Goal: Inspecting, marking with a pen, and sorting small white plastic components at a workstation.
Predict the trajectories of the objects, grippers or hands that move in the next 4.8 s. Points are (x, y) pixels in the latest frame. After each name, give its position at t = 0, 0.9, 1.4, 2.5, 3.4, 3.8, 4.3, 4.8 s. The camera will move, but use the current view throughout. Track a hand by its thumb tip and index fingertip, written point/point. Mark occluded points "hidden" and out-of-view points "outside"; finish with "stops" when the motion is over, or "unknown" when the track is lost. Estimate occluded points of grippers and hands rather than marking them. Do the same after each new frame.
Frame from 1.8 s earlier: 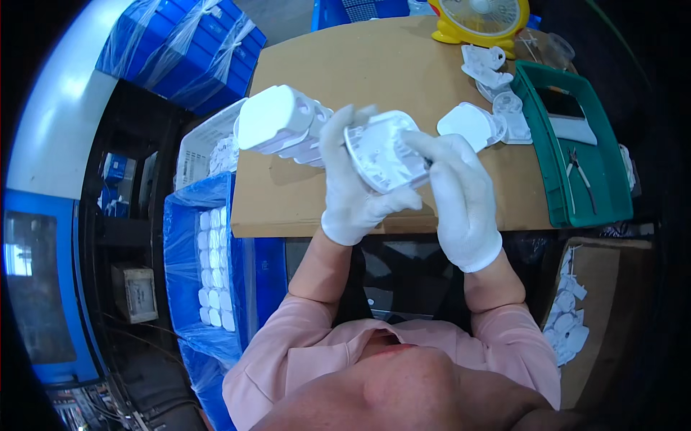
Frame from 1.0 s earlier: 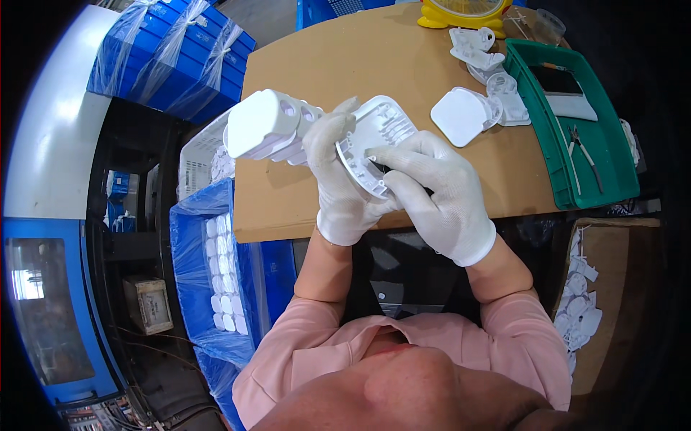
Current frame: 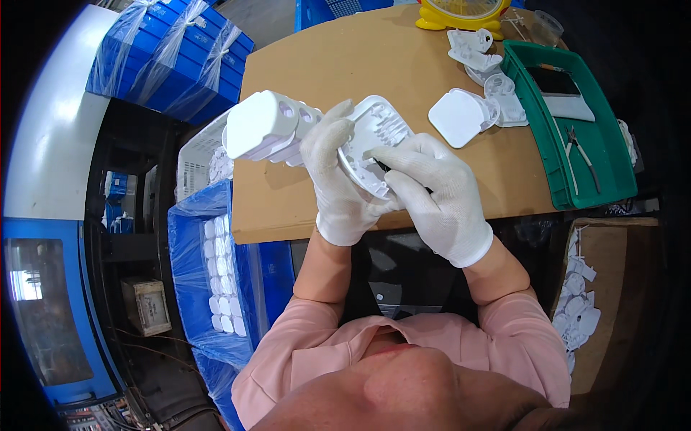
black pen-like trimming tool: (405, 178) (417, 161) (440, 183) (403, 183) (404, 184) (403, 184) (423, 166) (475, 136)
white plastic cover with loop: (376, 145) (369, 144) (361, 210) (346, 201) (344, 197) (343, 192) (323, 142) (323, 142)
tall stack of white plastic covers: (273, 129) (273, 129) (273, 129) (289, 131) (287, 116) (288, 94) (288, 78) (287, 77)
left hand: (424, 189)/(346, 126) (426, 184)/(344, 116) (407, 223)/(370, 154) (316, 176)/(309, 140) (320, 158)/(309, 122) (316, 133)/(308, 104) (314, 116)/(305, 90) (304, 152)/(280, 124)
right hand: (399, 178)/(379, 154) (409, 157)/(390, 138) (406, 216)/(426, 190) (362, 193)/(363, 182) (364, 198)/(366, 184) (365, 196)/(368, 183) (380, 169)/(384, 156) (439, 115)/(450, 97)

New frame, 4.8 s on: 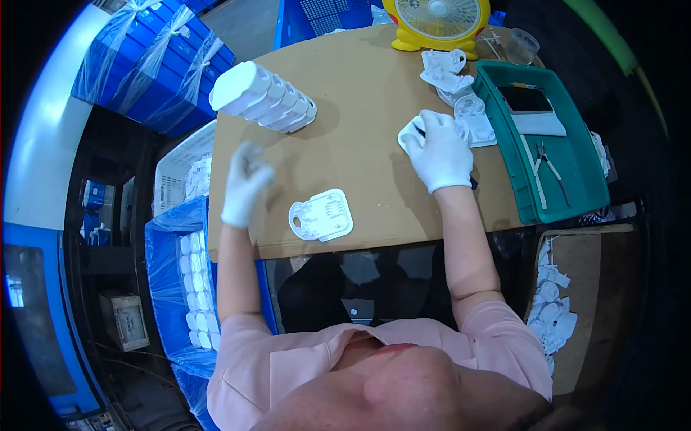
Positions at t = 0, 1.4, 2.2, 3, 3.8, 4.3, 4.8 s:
black pen-like trimming tool: (443, 156) (445, 161) (390, 166) hidden (355, 194) stops
white plastic cover with loop: (424, 135) (397, 152) (376, 170) (335, 164) (330, 167) stops
left hand: (275, 173)/(253, 145) (386, 207)/(382, 158) (389, 195)/(364, 138) (362, 206)/(311, 122) (372, 198)/(312, 137) (373, 200)/(309, 142) (373, 196)/(313, 143)
right hand: (407, 137)/(419, 119) (406, 143)/(425, 134) (369, 168)/(380, 167) (381, 158)/(383, 143) (350, 193)/(335, 172) stops

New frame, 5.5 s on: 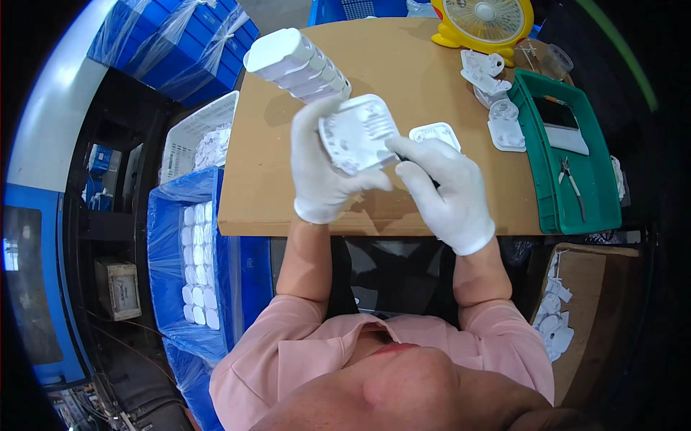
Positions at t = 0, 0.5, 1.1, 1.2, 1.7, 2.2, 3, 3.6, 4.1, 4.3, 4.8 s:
black pen-like trimming tool: (421, 173) (418, 169) (399, 174) (393, 178) (387, 180) (397, 175) (434, 171) (462, 169) (428, 176) (437, 149) (397, 172)
white plastic cover with loop: (325, 154) (325, 154) (325, 154) (337, 165) hidden hidden hidden hidden hidden hidden hidden
white plastic cover with loop: (360, 134) (326, 143) (341, 138) (344, 141) (341, 144) (340, 143) (342, 144) (315, 138) stops
white plastic cover with loop: (435, 142) (435, 142) (435, 142) (435, 142) (435, 142) (435, 142) (435, 142) (432, 141) (386, 148) (359, 129) (380, 136)
left hand: (400, 190)/(333, 102) (323, 160)/(293, 100) (301, 129)/(295, 124) (312, 133)/(310, 133) (331, 139)/(328, 134) (337, 140)/(331, 134) (337, 140)/(330, 136) (323, 136)/(295, 115) (396, 176)/(387, 113) (390, 174)/(340, 96) (391, 181)/(365, 107)
right hand: (406, 165)/(399, 156) (375, 186)/(394, 152) (383, 133)/(383, 138) (381, 136)/(379, 138) (380, 141)/(375, 144) (371, 149)/(374, 146) (370, 160)/(381, 138) (434, 156)/(436, 147) (408, 161)/(400, 145) (419, 150)/(405, 133) (392, 168)/(376, 142)

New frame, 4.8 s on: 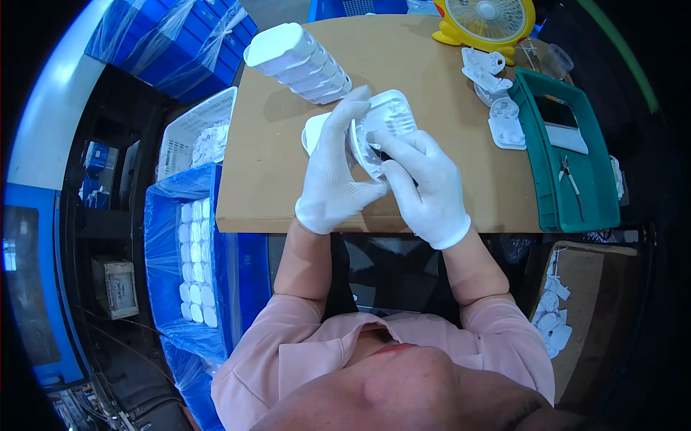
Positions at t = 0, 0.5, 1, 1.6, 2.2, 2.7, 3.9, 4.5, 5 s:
black pen-like trimming tool: (399, 168) (398, 169) (399, 169) (401, 166) (424, 167) (402, 173) (406, 163) (422, 148) (422, 146)
white plastic cover with loop: (383, 131) (382, 132) (385, 133) (384, 133) (354, 129) (376, 159) (345, 137) (327, 132) (328, 133)
left hand: (393, 178)/(368, 103) (394, 180)/(368, 105) (397, 180)/(371, 111) (400, 179)/(370, 110) (385, 174)/(336, 95) (385, 186)/(384, 128) (356, 167)/(334, 112) (330, 154)/(307, 112) (330, 155)/(308, 111)
right hand: (394, 164)/(378, 138) (392, 166)/(377, 141) (388, 167)/(378, 145) (389, 168)/(376, 143) (405, 160)/(397, 148) (369, 178)/(389, 167) (374, 157)/(374, 153) (397, 137)/(395, 135) (398, 136)/(395, 134)

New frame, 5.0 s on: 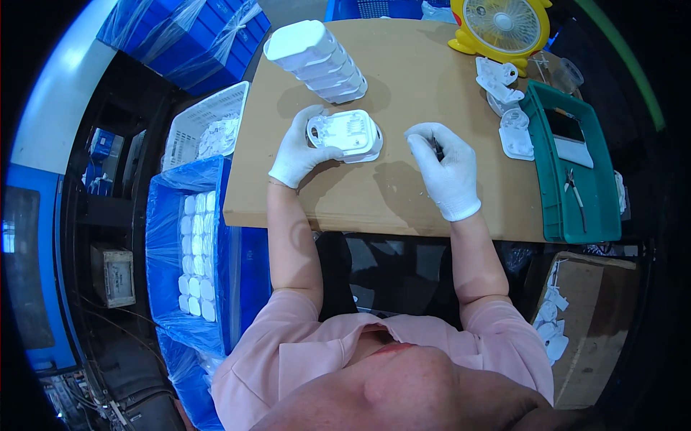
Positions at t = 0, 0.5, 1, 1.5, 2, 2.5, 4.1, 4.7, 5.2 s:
black pen-like trimming tool: (437, 151) (453, 144) hidden hidden hidden hidden (448, 154) (408, 166) (405, 167)
white plastic cover with loop: (499, 79) (499, 79) (491, 75) (480, 77) (428, 114) (411, 156) (452, 167) (434, 148) (432, 148)
white plastic cover with loop: hidden hidden (497, 101) (489, 114) (476, 146) stops
left hand: (343, 154)/(324, 110) (337, 124)/(298, 94) (452, 194)/(447, 190) (449, 179)/(444, 175) (449, 177)/(444, 172) (448, 201)/(411, 111) (403, 194)/(396, 114) (409, 202)/(361, 100) (410, 209)/(358, 104)
right hand: (414, 140)/(411, 137) (432, 132)/(433, 128) (484, 59)/(494, 62) (473, 96)/(484, 90) (448, 120)/(459, 109) (440, 156)/(441, 128) (435, 160)/(430, 128) (418, 174)/(409, 149) (415, 176)/(403, 152)

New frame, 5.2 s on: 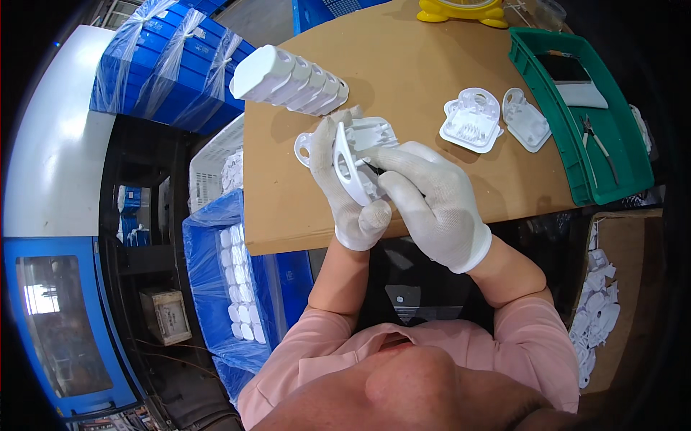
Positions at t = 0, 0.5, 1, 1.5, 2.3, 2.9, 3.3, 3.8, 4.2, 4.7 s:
black pen-like trimming tool: (381, 171) (381, 172) (380, 170) (380, 169) (380, 162) (422, 170) (442, 153) (421, 165) (415, 163) (396, 161)
white plastic cover with loop: (363, 157) (363, 158) (362, 159) (362, 158) (358, 154) (338, 162) (377, 140) (365, 144) (351, 131) (338, 131)
right hand: (394, 177)/(375, 156) (392, 180)/(373, 158) (386, 178)/(371, 159) (388, 178)/(369, 160) (387, 170)/(363, 152) (390, 196)/(420, 178) (402, 142)/(407, 123) (382, 161)/(382, 136) (392, 120)/(388, 126) (371, 123)/(372, 129)

